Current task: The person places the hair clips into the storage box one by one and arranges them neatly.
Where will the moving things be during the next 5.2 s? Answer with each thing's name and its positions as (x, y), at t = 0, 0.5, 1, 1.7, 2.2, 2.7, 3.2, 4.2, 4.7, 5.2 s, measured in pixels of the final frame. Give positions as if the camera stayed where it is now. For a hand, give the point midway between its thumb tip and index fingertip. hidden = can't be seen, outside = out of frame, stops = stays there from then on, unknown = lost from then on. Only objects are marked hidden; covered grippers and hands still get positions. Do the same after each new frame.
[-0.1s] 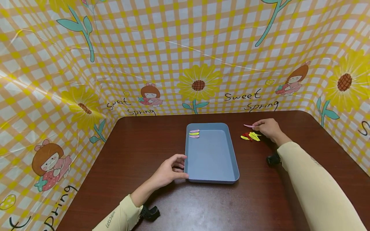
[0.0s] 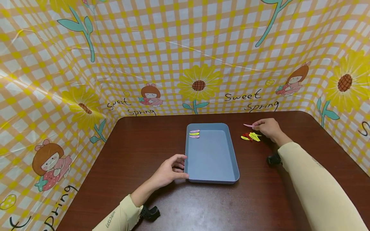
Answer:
pink hair clip: (249, 126) (244, 122) (241, 120) (231, 121) (221, 122) (210, 123) (200, 127) (195, 138) stops
right hand: (261, 127) (256, 123) (254, 121) (244, 121) (235, 121) (224, 123) (214, 127) (208, 137) stops

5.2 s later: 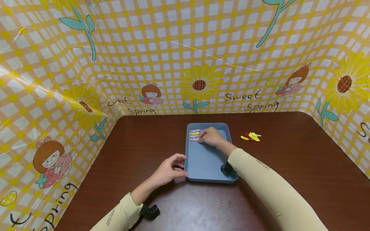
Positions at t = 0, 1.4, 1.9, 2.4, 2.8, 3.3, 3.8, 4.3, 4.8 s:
right hand: (208, 139) (208, 135) (208, 136) (209, 136) (212, 133) (219, 128) (230, 127) (242, 125) (253, 126)

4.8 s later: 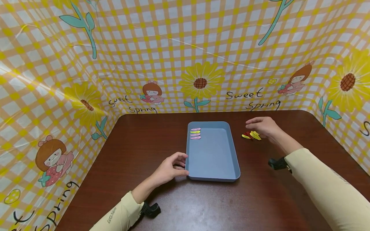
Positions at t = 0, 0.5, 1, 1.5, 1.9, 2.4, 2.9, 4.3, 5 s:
right hand: (255, 124) (264, 128) (266, 131) (264, 132) (263, 132) (266, 134) (269, 136) (269, 139) (272, 139)

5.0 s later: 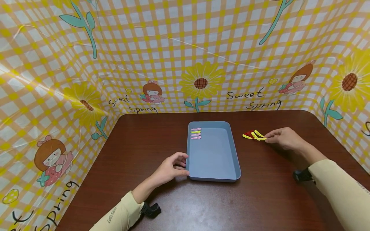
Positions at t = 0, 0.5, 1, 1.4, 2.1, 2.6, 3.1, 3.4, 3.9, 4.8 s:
yellow hair clip: (261, 139) (258, 136) (249, 130) (241, 127) (226, 124) (217, 126) (209, 128) (205, 129) (199, 131) (196, 139)
right hand: (273, 139) (269, 135) (262, 130) (254, 127) (240, 124) (231, 125) (222, 128) (218, 129) (213, 131) (210, 139)

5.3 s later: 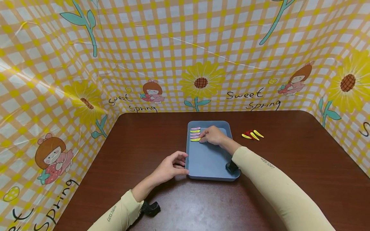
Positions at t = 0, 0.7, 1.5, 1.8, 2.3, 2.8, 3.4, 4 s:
right hand: (209, 139) (209, 139) (211, 133) (217, 128) (230, 124) (242, 121) (252, 121) (259, 126)

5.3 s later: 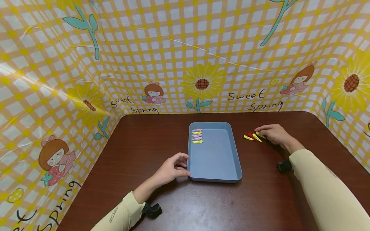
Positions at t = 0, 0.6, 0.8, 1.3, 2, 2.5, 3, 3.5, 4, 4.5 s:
right hand: (265, 131) (267, 131) (268, 131) (271, 134) (272, 136) (267, 135) (270, 133) (273, 134) stops

